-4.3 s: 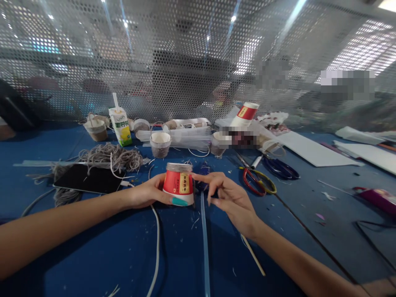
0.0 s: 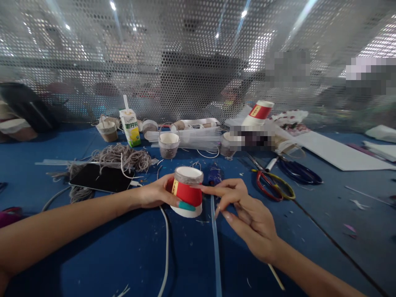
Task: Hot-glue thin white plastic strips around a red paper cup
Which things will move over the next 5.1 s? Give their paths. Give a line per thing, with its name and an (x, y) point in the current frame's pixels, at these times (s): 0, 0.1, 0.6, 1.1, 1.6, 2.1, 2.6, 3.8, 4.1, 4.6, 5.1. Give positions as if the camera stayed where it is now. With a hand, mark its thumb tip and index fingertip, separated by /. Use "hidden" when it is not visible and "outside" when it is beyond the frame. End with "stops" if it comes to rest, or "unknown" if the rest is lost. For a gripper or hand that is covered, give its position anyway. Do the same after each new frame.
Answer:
red and white paper cup wrapped with grey yarn: (187, 191) (187, 191) (189, 191) (186, 188) (186, 188) (185, 185) (186, 185) (185, 181) stops
blue hot glue gun: (215, 178) (215, 178) (215, 178) (215, 178) (215, 178) (215, 178) (216, 186) (244, 195) (242, 203) (234, 182) (252, 190)
left hand: (182, 206)/(197, 185) (181, 204)/(197, 183) (184, 205)/(197, 184) (182, 200)/(197, 179) (183, 201)/(197, 181) (181, 196)/(197, 180) (181, 201)/(196, 180) (182, 196)/(194, 178) stops
right hand: (226, 205)/(221, 214) (232, 198)/(229, 208) (220, 215)/(209, 217) (229, 202)/(224, 210) (222, 207)/(213, 214) (237, 189)/(237, 179) (229, 195)/(227, 185) (229, 192)/(229, 193) (226, 201)/(227, 202) (216, 186)/(216, 190) (231, 188)/(229, 190)

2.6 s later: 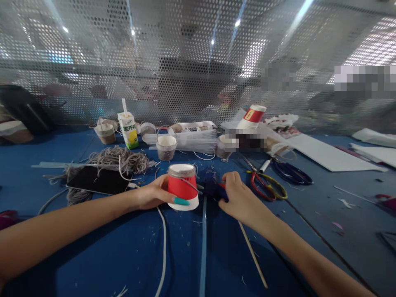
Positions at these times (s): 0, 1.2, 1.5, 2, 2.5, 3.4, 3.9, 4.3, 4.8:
blue hot glue gun: (212, 186) (237, 194) (236, 202) (228, 183) (244, 190) (231, 196) (226, 207) (219, 212) (218, 214)
left hand: (178, 201)/(192, 181) (179, 197)/(190, 179) (179, 195)/(189, 179) (179, 195)/(188, 180) (179, 194)/(189, 179) (183, 196)/(190, 181) (184, 189)/(187, 176) (188, 196)/(187, 178) (190, 201)/(186, 177)
right hand: (224, 196)/(222, 186) (224, 193)/(223, 193) (221, 201)/(222, 202) (212, 187)/(212, 191) (225, 188)/(223, 190) (217, 195)/(216, 196) (215, 205)/(213, 202) (211, 212)/(211, 210) (213, 210)/(219, 215)

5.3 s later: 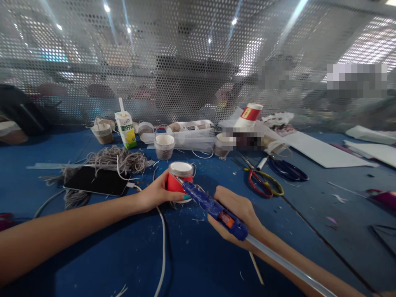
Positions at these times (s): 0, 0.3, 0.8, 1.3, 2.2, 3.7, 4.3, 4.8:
blue hot glue gun: (217, 212) (218, 212) (220, 212) (221, 211) (225, 207) stops
left hand: (188, 198)/(184, 176) (187, 198)/(184, 176) (186, 198)/(184, 176) (186, 197)/(183, 176) (183, 195)/(186, 174) (182, 196)/(187, 178) stops
right hand: (212, 208)/(219, 212) (212, 208)/(219, 212) (214, 207)/(221, 212) (215, 207)/(221, 213) (218, 203)/(229, 212) stops

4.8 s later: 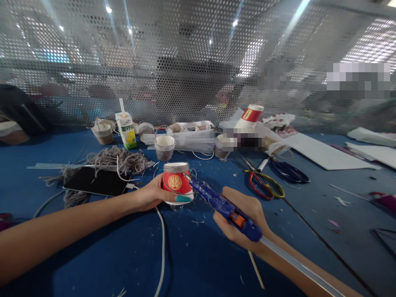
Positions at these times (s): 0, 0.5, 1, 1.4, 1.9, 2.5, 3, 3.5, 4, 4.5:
blue hot glue gun: (227, 210) (228, 211) (229, 211) (230, 210) (230, 210) (229, 208) (216, 180) (212, 185) (208, 178) (208, 178)
left hand: (181, 200)/(188, 181) (178, 197)/(186, 181) (179, 197)/(187, 181) (178, 199)/(187, 181) (178, 199)/(187, 181) (176, 198)/(187, 179) (180, 192)/(184, 174) (183, 200)/(182, 174) (186, 200)/(182, 175) (184, 208)/(187, 175)
right hand: (220, 206)/(231, 214) (220, 206)/(233, 215) (220, 206)/(234, 215) (221, 206)/(234, 215) (221, 206)/(235, 215) (221, 204)/(233, 213) (217, 185)/(222, 182) (213, 192)/(214, 178) (220, 189)/(221, 171) (192, 199)/(198, 181)

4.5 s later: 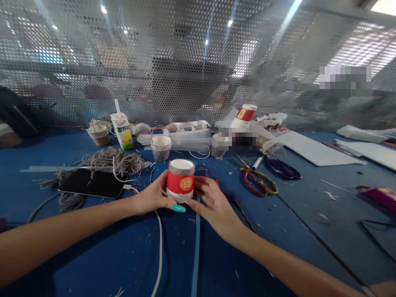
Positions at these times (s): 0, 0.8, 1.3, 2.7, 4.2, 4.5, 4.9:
red and white paper cup wrapped with grey yarn: (181, 180) (191, 174) (192, 176) (176, 176) (177, 179) stops
left hand: (180, 206)/(183, 174) (171, 218)/(186, 166) (177, 183)/(181, 166) (182, 190)/(177, 173) (183, 192)/(180, 173) (183, 193)/(180, 174) (179, 194)/(181, 174)
right hand: (188, 197)/(194, 179) (200, 178)/(203, 173) (199, 183)/(200, 173) (200, 214)/(197, 205) (233, 185)/(229, 190) (208, 211)/(206, 215) (220, 192)/(213, 206)

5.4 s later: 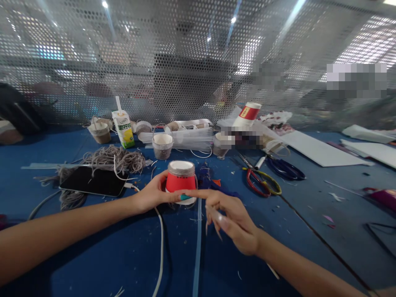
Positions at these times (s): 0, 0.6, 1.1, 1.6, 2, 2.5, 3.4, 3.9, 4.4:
left hand: (185, 198)/(184, 177) (183, 195)/(183, 176) (186, 198)/(184, 177) (186, 196)/(185, 177) (184, 203)/(187, 176) (179, 199)/(186, 178) stops
right hand: (215, 209)/(213, 221) (223, 193)/(203, 191) (204, 216)/(202, 217) (209, 207)/(203, 209) (203, 215)/(199, 218) (210, 209)/(198, 208) (222, 200)/(201, 182) (209, 214)/(202, 222) (220, 193)/(201, 199)

